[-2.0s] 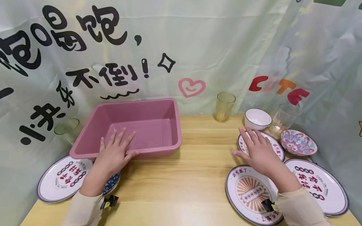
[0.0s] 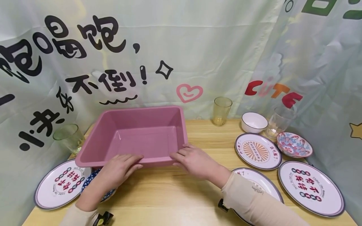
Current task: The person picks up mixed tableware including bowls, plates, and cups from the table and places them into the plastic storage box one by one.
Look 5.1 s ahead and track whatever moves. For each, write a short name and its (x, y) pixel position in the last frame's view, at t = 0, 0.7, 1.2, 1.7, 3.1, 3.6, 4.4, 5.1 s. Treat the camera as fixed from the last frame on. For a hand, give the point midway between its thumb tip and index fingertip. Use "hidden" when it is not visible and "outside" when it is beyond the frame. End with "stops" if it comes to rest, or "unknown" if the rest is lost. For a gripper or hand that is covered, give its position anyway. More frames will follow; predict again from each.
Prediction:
pink plastic storage box: (137, 136) (144, 136) (150, 137) (158, 136) (177, 137) (180, 137) (182, 138) (187, 138)
left hand: (145, 162) (132, 162) (139, 163) (148, 163) (168, 163) (156, 150) (133, 140) (138, 141)
right hand: (174, 162) (183, 159) (190, 160) (198, 159) (219, 162) (230, 149) (237, 145) (241, 146)

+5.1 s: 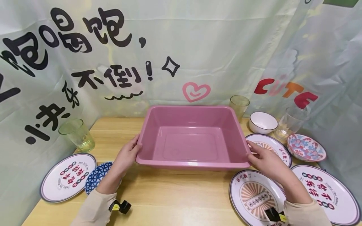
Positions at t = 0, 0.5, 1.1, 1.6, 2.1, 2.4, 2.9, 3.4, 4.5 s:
white plate with orange sunburst: (259, 200) (259, 200) (259, 200) (259, 200) (259, 200) (259, 201) (260, 200) (261, 200) (272, 193)
left hand: (142, 138) (142, 139) (142, 138) (144, 140) (146, 145) stops
right hand: (249, 147) (257, 149) (274, 172) (276, 183) (276, 186) (278, 187) (279, 185) (281, 182) (296, 168)

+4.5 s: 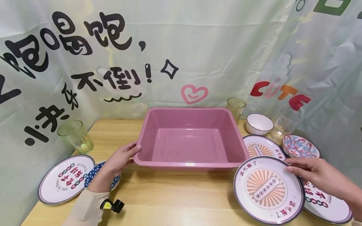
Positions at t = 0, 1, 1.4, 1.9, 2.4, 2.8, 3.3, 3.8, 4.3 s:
white plate with orange sunburst: (268, 190) (244, 156) (228, 140) (210, 127) (195, 120) (186, 115) (181, 117) (178, 120) (178, 126)
left hand: (143, 144) (147, 130) (163, 124) (179, 119) (176, 112) (169, 106) (166, 108) (163, 112) (165, 116)
right hand: (291, 167) (269, 139) (254, 127) (235, 115) (218, 109) (208, 108) (202, 112) (197, 116) (197, 122)

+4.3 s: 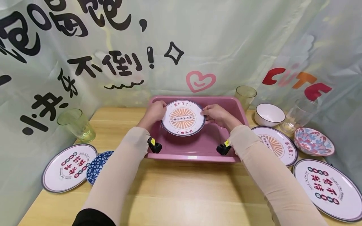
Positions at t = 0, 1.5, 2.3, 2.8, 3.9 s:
white plate with orange sunburst: (183, 118) (180, 132) stops
left hand: (169, 107) (166, 121) (166, 122) (167, 119) (170, 108)
right hand: (203, 114) (202, 128) (201, 128) (203, 126) (222, 106)

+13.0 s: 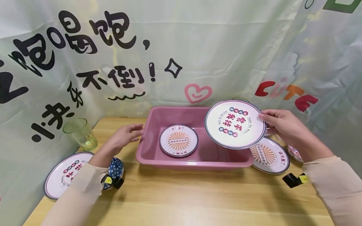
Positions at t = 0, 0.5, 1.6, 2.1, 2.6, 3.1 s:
white plate with red characters and circles: (235, 124) (216, 115) (190, 115) (183, 117) (182, 124) (182, 130)
left hand: (145, 128) (158, 113) (174, 105) (169, 110) (167, 116) (165, 124)
right hand: (261, 116) (240, 108) (211, 110) (203, 115) (201, 121) (200, 128)

